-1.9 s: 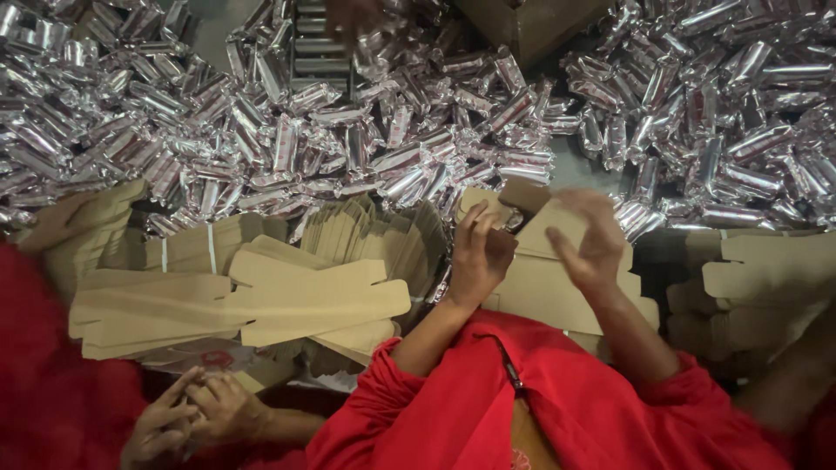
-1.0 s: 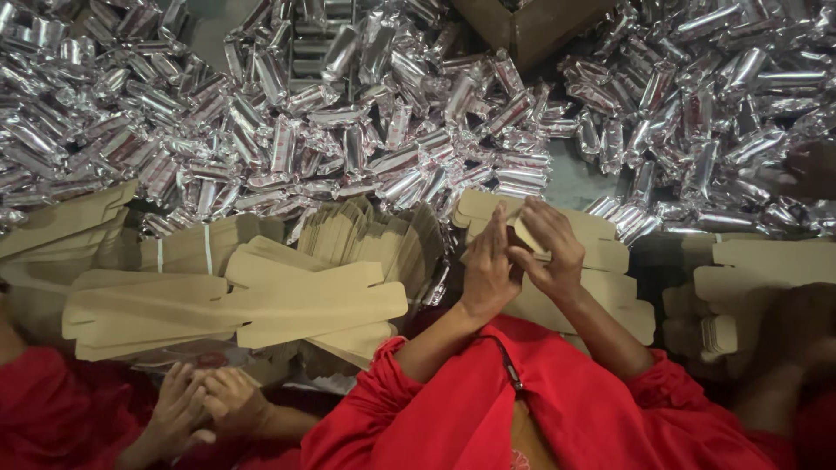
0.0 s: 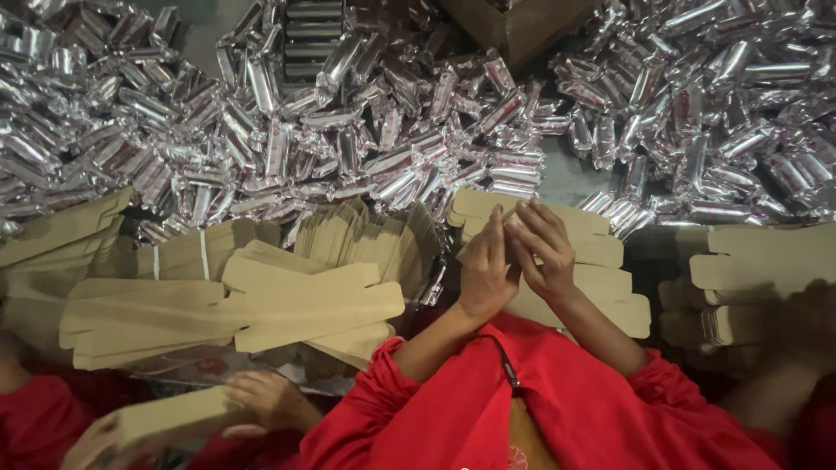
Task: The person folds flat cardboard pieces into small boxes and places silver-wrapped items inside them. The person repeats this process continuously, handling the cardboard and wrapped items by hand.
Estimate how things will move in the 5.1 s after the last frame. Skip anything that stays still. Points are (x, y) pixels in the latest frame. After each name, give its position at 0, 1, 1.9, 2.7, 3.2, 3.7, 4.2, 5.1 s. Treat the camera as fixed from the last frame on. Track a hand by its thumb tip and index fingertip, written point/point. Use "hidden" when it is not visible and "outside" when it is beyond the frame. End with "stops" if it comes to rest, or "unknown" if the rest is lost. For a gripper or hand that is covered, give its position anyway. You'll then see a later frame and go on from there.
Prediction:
small brown cardboard box: (533, 215) (533, 215) (534, 214) (514, 230) (540, 231) (516, 226) (496, 235) (498, 238)
left hand: (514, 259)/(494, 211) (496, 258)/(485, 226) (475, 247)/(463, 226) (551, 271)/(492, 193) (518, 279)/(498, 212) (519, 263)/(488, 209) (510, 251)/(483, 210) (509, 252)/(480, 204)
right hand: (516, 240)/(513, 221) outside (498, 251)/(500, 202) (533, 238)/(525, 225) (582, 221)/(571, 204) (536, 236)/(525, 201) (504, 241)/(494, 219) (490, 259)/(503, 238)

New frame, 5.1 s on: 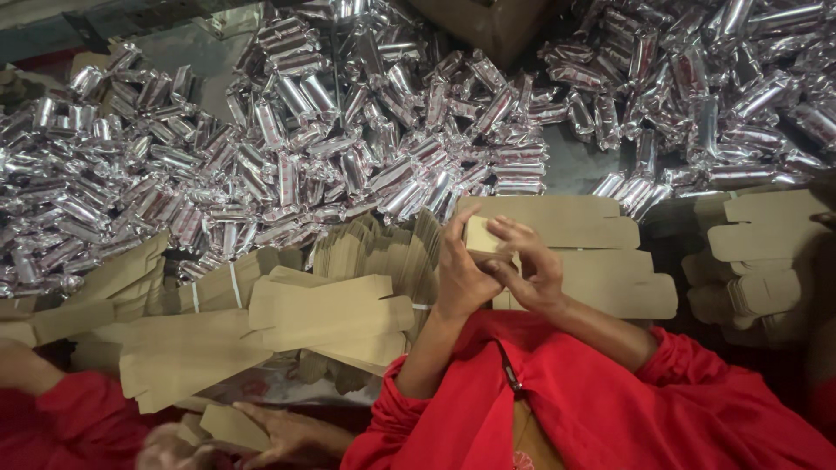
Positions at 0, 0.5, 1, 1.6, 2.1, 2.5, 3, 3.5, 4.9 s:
small brown cardboard box: (487, 243) (577, 213) (524, 260) (494, 239) (485, 237) (501, 238) (500, 239) (493, 235) (510, 238)
bunch of silver-wrapped items: (519, 166) (519, 166) (519, 166) (528, 151) (549, 144) (636, 134) (524, 226) (489, 234) hidden
left hand: (508, 253)/(466, 211) (495, 291)/(481, 199) (541, 294)/(536, 230) (524, 270)/(511, 222) (510, 265)/(495, 218) (515, 262)/(497, 207) (512, 268)/(500, 209) (508, 268)/(505, 211) (517, 245)/(481, 208)
right hand: (490, 263)/(499, 241) (640, 93)/(637, 100) (587, 166)/(591, 164) (529, 156)/(516, 142) (537, 153)/(541, 154) (631, 128)/(656, 104) (533, 214)/(523, 193) (493, 254)/(491, 233) (506, 236)/(499, 207)

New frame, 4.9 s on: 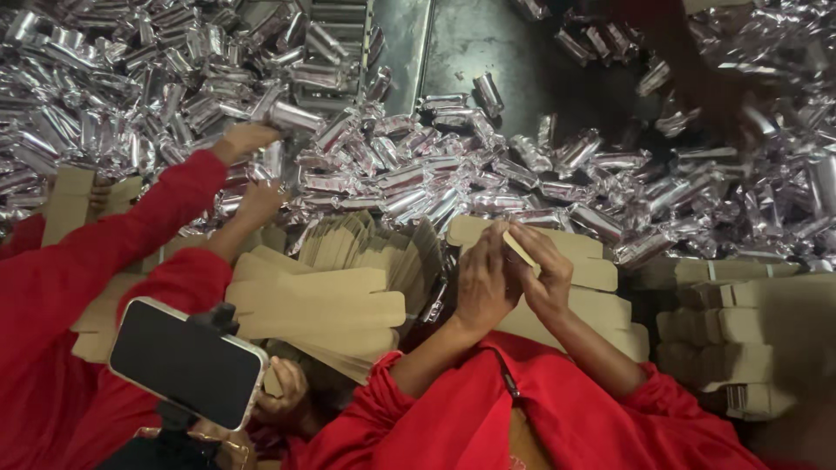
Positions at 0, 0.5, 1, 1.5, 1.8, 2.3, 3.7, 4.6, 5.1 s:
small brown cardboard box: (517, 258) (499, 251) (503, 246) outside hidden hidden hidden hidden hidden
small brown cardboard box: (536, 239) (536, 239) (536, 239) (536, 239) (536, 239) (530, 234) (529, 229) (503, 234) (495, 248)
left hand: (521, 267)/(496, 224) (514, 261)/(469, 219) (523, 268)/(473, 214) (496, 252)/(457, 211) (492, 251)/(461, 213) (483, 260)/(469, 240) (479, 284)/(453, 245) (534, 268)/(472, 198) (528, 266)/(482, 211)
right hand: (514, 256)/(513, 228) (508, 255)/(507, 235) (497, 267)/(497, 248) (773, 53)/outside outside (519, 266)/(525, 243) (522, 262)/(513, 198) (497, 299)/(477, 259) (523, 245)/(529, 207)

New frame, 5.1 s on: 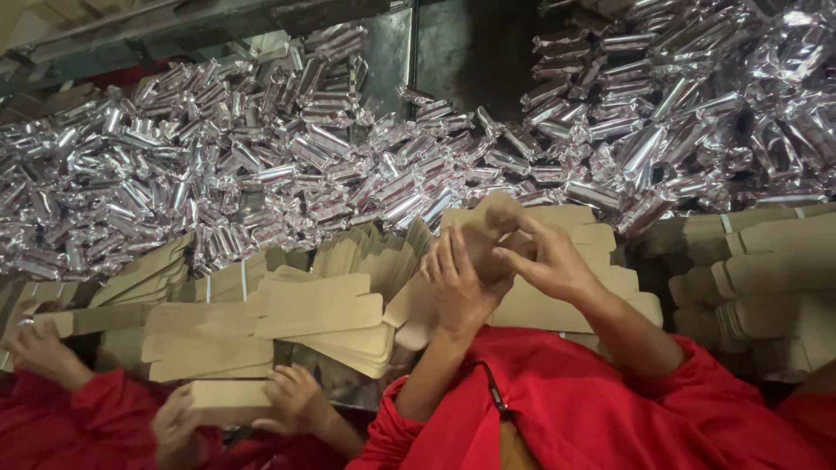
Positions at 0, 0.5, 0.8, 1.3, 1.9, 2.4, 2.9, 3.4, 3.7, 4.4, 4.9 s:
small brown cardboard box: (460, 261) (503, 244) (489, 251) (495, 262) (480, 265) (479, 263) (481, 261) (571, 199) (531, 313) (472, 274) (462, 275)
left hand: (514, 271)/(455, 225) (504, 301)/(460, 249) (497, 287)/(463, 244) (500, 297)/(484, 252) (507, 285)/(465, 234) (504, 288)/(470, 232) (512, 283)/(473, 228) (496, 338)/(495, 231) (532, 345)/(555, 281) (485, 308)/(490, 253) (487, 303)/(492, 247)
right hand: (500, 252)/(500, 214) (521, 250)/(519, 243) (499, 251)/(508, 246) (498, 252)/(488, 229) (496, 264)/(485, 244) (502, 256)/(498, 233) (499, 264)/(488, 246) (641, 115)/(624, 111) (534, 237)/(537, 231) (558, 189)/(561, 171) (489, 186)/(484, 162)

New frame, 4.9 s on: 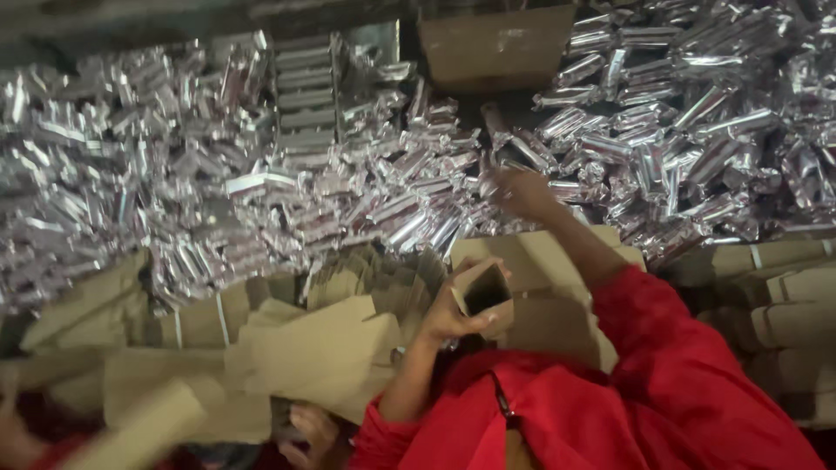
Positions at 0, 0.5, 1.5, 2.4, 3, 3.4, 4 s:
small brown cardboard box: (481, 295) (496, 301) (496, 293) (524, 298) (519, 298) (513, 288) (529, 288)
bunch of silver-wrapped items: (496, 187) (519, 284) (549, 315) (530, 295) (516, 290) hidden hidden
left hand: (495, 318)/(498, 262) (510, 324)/(514, 259) (507, 318)/(513, 258) (527, 340)/(540, 294) (523, 327)/(515, 264) (535, 302)/(498, 276) (541, 310)/(508, 261)
right hand: (489, 198)/(483, 174) (533, 304)/(513, 263) (529, 311)/(566, 283) (528, 321)/(544, 291) (515, 322)/(511, 309) (531, 304)/(530, 295) (534, 285)/(523, 257)

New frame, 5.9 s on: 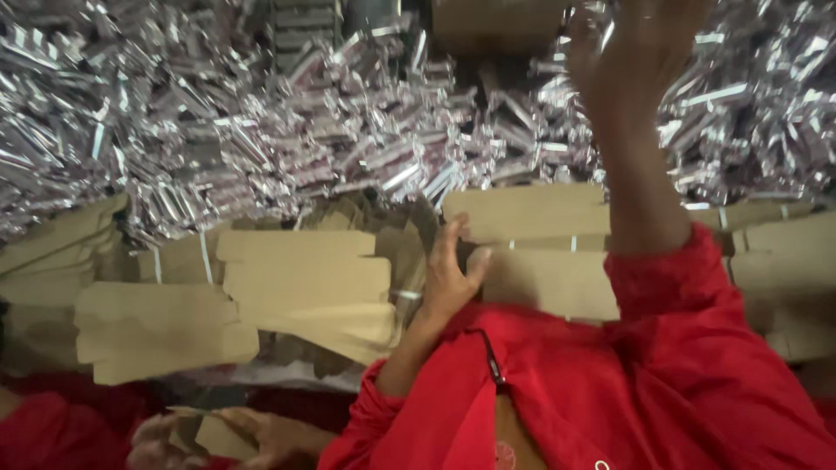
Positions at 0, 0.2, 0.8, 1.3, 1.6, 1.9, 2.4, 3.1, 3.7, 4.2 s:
small brown cardboard box: (528, 209) (528, 209) (517, 213) (459, 261) (455, 248) (469, 248) (503, 227) (500, 241) (488, 262) (478, 263)
left hand: (486, 252)/(460, 217) (479, 253)/(457, 227) (470, 265)/(455, 239) (496, 282)/(432, 222) (498, 270)/(421, 224) (518, 265)/(457, 219) (501, 281)/(468, 233) (506, 291)/(479, 239) (497, 285)/(475, 242) (498, 292)/(463, 231)
right hand: (592, 27)/(616, 1) (508, 245)/(498, 205) (503, 246)/(489, 198) (493, 302)/(446, 226) (540, 247)/(530, 196) (516, 269)/(522, 210) (515, 251)/(517, 242) (514, 233)/(505, 214) (498, 256)/(487, 226) (493, 257)/(486, 238)

